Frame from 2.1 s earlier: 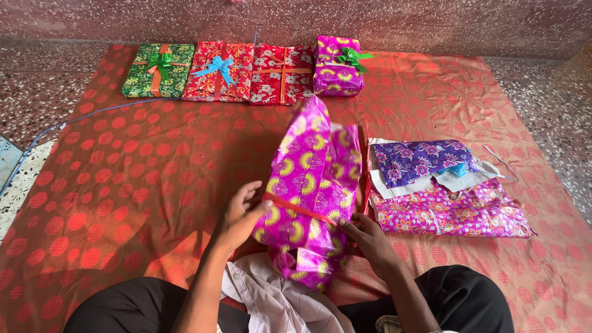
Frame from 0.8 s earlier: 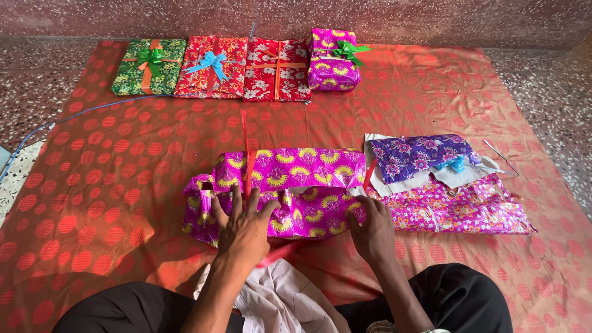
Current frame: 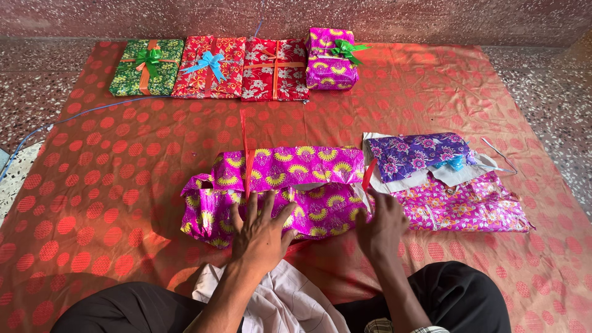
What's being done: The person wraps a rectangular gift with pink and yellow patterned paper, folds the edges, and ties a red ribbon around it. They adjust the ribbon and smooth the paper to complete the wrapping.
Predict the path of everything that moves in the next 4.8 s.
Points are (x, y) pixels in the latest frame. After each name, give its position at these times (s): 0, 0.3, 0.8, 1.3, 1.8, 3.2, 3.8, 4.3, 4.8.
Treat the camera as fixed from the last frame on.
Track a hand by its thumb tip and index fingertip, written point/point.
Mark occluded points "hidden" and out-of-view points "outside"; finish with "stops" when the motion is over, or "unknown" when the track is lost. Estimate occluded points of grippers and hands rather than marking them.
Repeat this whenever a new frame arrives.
long gift in pink and yellow paper: (278, 192) (276, 191) (278, 191) (277, 192) (271, 190) (274, 197) (280, 195) (280, 183) (291, 192)
long red ribbon: (249, 171) (249, 171) (249, 171) (249, 171) (249, 171) (244, 196) (251, 198) (269, 178) (284, 192)
left hand: (293, 232)/(293, 201) (291, 227)/(289, 203) (296, 246)/(297, 225) (294, 229)/(294, 201) (231, 199)/(227, 174) (235, 150)/(225, 157) (239, 152)/(236, 149) (224, 175)/(222, 182) (250, 212)/(242, 203)
right hand: (357, 213)/(366, 193) (302, 249)/(298, 214) (313, 247)/(307, 236) (309, 242)/(308, 228) (265, 244)/(268, 212) (252, 243)/(254, 238) (256, 253)/(259, 246) (313, 218)/(313, 214) (350, 203)/(356, 195)

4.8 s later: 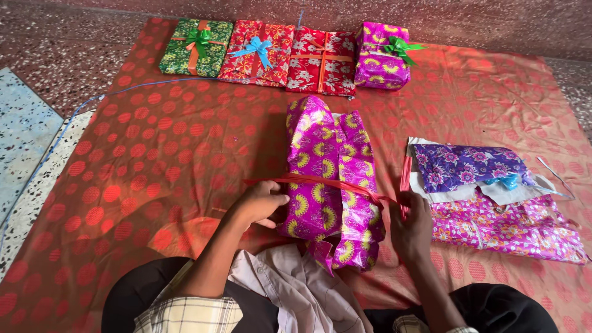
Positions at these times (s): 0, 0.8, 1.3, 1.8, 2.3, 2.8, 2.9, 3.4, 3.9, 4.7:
long gift in pink and yellow paper: (329, 183) (329, 182) (329, 181) (329, 181) (329, 181) (338, 192) (337, 193) (331, 196) (325, 195) (332, 189)
long red ribbon: (324, 182) (331, 182) (328, 184) (334, 187) (341, 182) (341, 190) (340, 191) (333, 190) (334, 203) (382, 188)
left hand: (287, 198)/(277, 188) (276, 172)/(272, 186) (248, 171)/(253, 174) (252, 182)/(255, 187) (249, 172)/(257, 175) (257, 170)/(263, 177) (257, 170)/(263, 176) (251, 165)/(260, 171) (270, 177)/(272, 179) (344, 201)/(345, 202)
right hand: (389, 202)/(395, 195) (382, 204)/(389, 193) (394, 200)/(396, 201) (402, 203)/(405, 205) (409, 191)/(400, 192) (404, 192)/(405, 188) (402, 189)/(401, 190) (387, 210)/(368, 203) (376, 229)/(348, 220) (376, 230)/(351, 220)

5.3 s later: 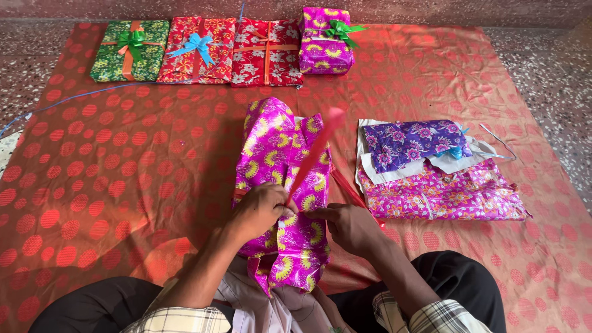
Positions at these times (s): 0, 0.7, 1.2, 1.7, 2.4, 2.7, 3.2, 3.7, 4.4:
long red ribbon: (296, 188) (304, 195) (302, 197) (308, 198) (301, 202) (292, 197) (306, 196) (313, 202) (314, 204)
left hand: (292, 212)/(293, 208) (299, 203)/(293, 204) (300, 204)/(292, 206) (299, 203)/(293, 200) (304, 205)/(298, 208) (297, 204)/(297, 210) (300, 200)/(295, 202) (301, 199)/(296, 207) (302, 216)/(304, 209)
right hand: (331, 220)/(308, 213) (333, 212)/(326, 195) (340, 204)/(339, 201) (319, 193)/(323, 186) (252, 161)/(249, 150) (261, 146)/(264, 131) (321, 211)/(317, 199) (313, 212)/(311, 207) (311, 209)/(315, 207)

